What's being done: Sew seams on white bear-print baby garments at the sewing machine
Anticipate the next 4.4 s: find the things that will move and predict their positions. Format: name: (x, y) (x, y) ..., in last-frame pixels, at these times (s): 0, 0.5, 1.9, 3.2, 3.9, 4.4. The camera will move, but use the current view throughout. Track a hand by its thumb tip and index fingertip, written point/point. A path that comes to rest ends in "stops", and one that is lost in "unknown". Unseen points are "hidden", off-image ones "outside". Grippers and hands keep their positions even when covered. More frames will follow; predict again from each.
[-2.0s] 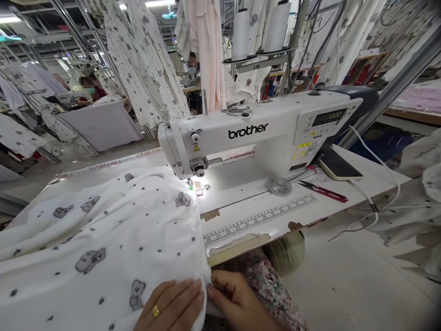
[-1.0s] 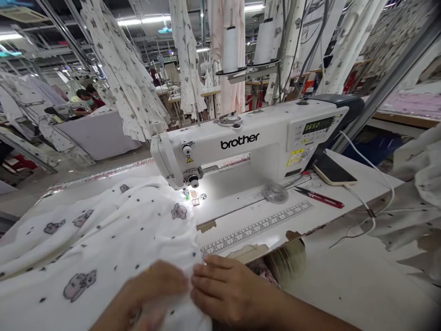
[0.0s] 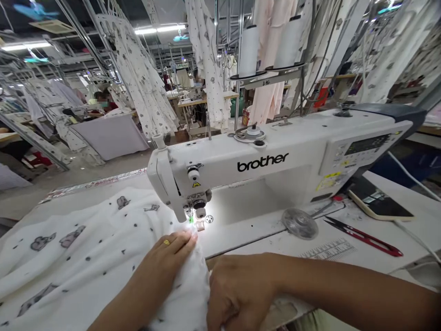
large white bear-print garment: (96, 257) (105, 246) (104, 249) (99, 256) (91, 262) (101, 253)
left hand: (168, 257)/(200, 242) (173, 229)/(188, 232) (175, 243)/(199, 234) (181, 238)/(189, 230) (173, 242)/(185, 238) (190, 232)/(177, 245)
right hand: (220, 329)/outside (213, 299)/(211, 303) (203, 271)/(208, 280) (201, 238)/(189, 244) (195, 239)/(189, 234) (205, 244)/(199, 246)

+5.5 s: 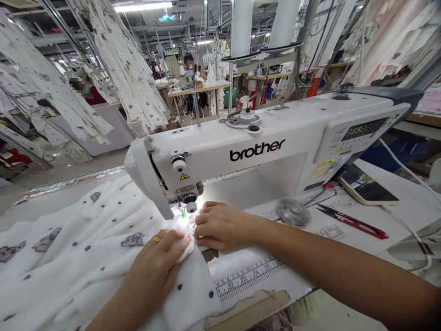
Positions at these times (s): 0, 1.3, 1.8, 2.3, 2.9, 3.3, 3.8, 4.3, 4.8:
large white bear-print garment: (86, 253) (67, 253) (61, 254) (72, 252) (61, 250) (63, 249) (63, 249) (66, 248) (69, 247)
left hand: (173, 254)/(191, 245) (166, 242)/(181, 226) (149, 245)/(159, 229) (175, 268)/(187, 266) (175, 240)/(187, 231) (173, 247)/(187, 243) (175, 242)/(185, 240) (178, 245)/(190, 239) (179, 248)/(190, 242)
right hand: (198, 243)/(200, 241) (197, 259)/(194, 252) (197, 270)/(202, 268) (202, 285)/(209, 276) unknown

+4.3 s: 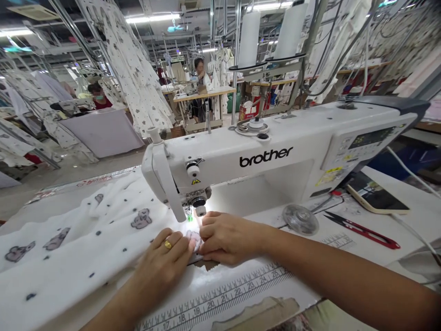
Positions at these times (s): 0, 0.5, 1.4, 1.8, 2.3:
left hand: (186, 248)/(197, 243) (187, 252)/(197, 246) (178, 253)/(195, 242) (179, 239)/(191, 228) (180, 237)/(190, 223)
right hand: (204, 261)/(208, 257) (205, 262)/(208, 258) (202, 253)/(206, 251) (199, 248)/(199, 238) (196, 247)/(198, 227)

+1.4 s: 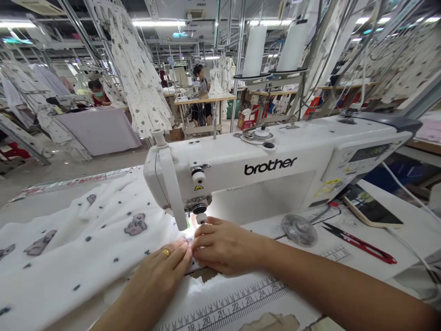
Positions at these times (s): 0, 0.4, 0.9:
large white bear-print garment: (74, 250) (69, 251) (65, 251)
left hand: (175, 261)/(192, 250) (175, 246)/(189, 235) (177, 243)/(188, 229)
right hand: (200, 262)/(204, 260) (197, 257)/(197, 246) (194, 255)/(196, 233)

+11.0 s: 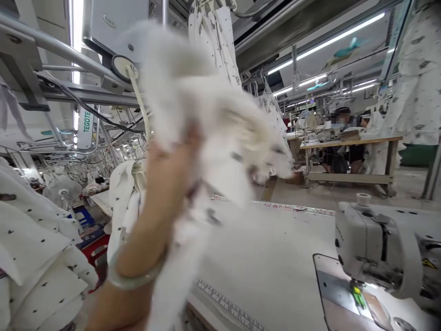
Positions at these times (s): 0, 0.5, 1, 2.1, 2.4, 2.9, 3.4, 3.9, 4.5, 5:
small white bear-print garment: (207, 147) outside outside outside outside outside outside outside outside (332, 329)
left hand: (171, 139)/(191, 137) (299, 329)/outside (240, 262)/(252, 271) (299, 288)/(306, 277) (332, 317)/(359, 329) (333, 330)/outside (336, 309)/(368, 318) (333, 301)/(368, 311) (328, 295)/(363, 318) (346, 309)/(379, 328)

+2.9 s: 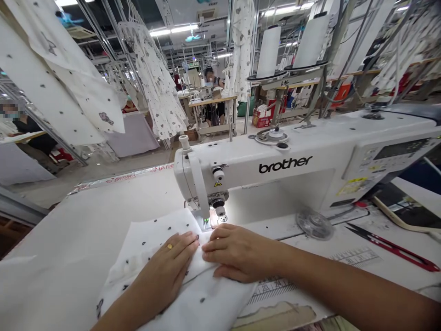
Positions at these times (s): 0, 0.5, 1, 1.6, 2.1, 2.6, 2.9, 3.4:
small white bear-print garment: (183, 276) (181, 273) (185, 262) (184, 263) (183, 261) stops
left hand: (186, 259)/(201, 244) (190, 238)/(206, 229) (190, 233)/(206, 224) (186, 231)/(205, 229) (193, 235)/(210, 232) (190, 232)/(211, 226) (188, 225)/(205, 220) (187, 225)/(203, 219)
right hand: (214, 278)/(205, 262) (211, 265)/(208, 245) (214, 256)/(211, 239) (216, 240)/(215, 232) (217, 245)/(210, 238) (216, 242)/(209, 233) (215, 246)/(213, 232) (217, 273)/(207, 248)

